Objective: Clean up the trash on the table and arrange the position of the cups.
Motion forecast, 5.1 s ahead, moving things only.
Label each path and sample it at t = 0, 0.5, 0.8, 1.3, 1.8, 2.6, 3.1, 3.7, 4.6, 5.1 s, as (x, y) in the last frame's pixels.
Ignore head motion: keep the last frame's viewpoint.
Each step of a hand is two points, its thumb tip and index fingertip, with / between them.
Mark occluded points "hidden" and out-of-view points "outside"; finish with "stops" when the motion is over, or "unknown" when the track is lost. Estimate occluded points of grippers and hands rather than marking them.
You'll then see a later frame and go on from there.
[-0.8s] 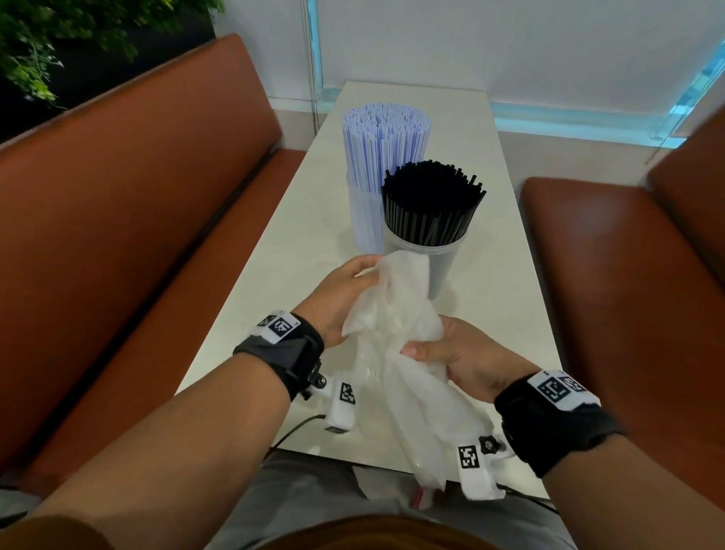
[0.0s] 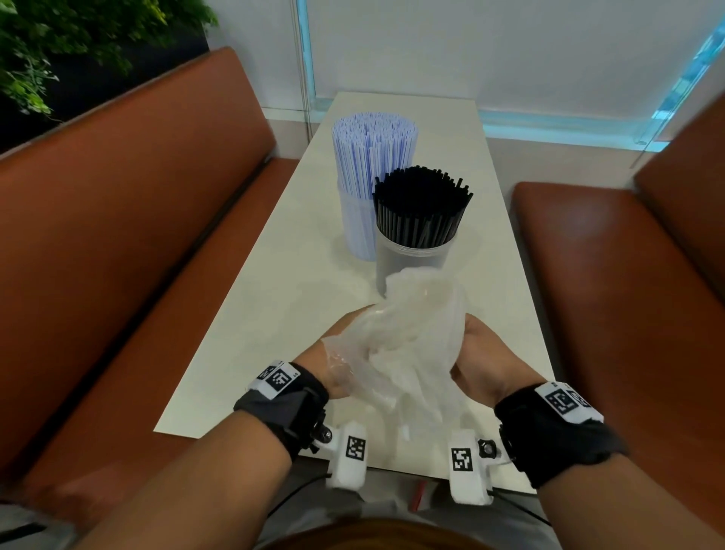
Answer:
white plastic bag: (409, 350) (419, 348) (402, 312) (427, 304) (570, 314) (615, 412) (573, 439) (570, 454) hidden hidden

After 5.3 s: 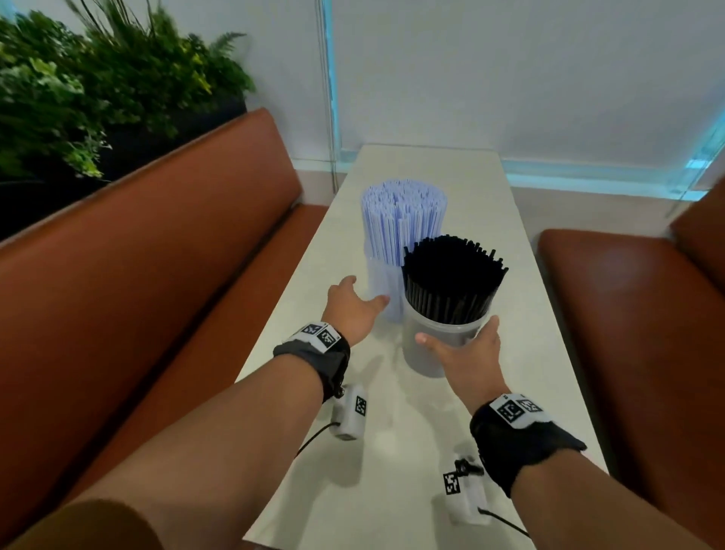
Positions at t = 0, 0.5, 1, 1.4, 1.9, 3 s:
cup of blue-white straws: (395, 244) (395, 236) (390, 225) (399, 210) (396, 202) (398, 195)
cup of black straws: (447, 304) (451, 291) (470, 267) (489, 225) (479, 225) (475, 220)
left hand: (388, 293)/(353, 275) (409, 280)/(375, 244) (408, 258)/(372, 231) (412, 245)/(376, 218) (410, 243)/(374, 217) (408, 237)/(378, 213)
right hand: (417, 336)/(469, 316) (422, 319)/(468, 284) (442, 293)/(484, 265) (467, 243)/(507, 221) (462, 253)/(495, 227) (456, 247)/(492, 218)

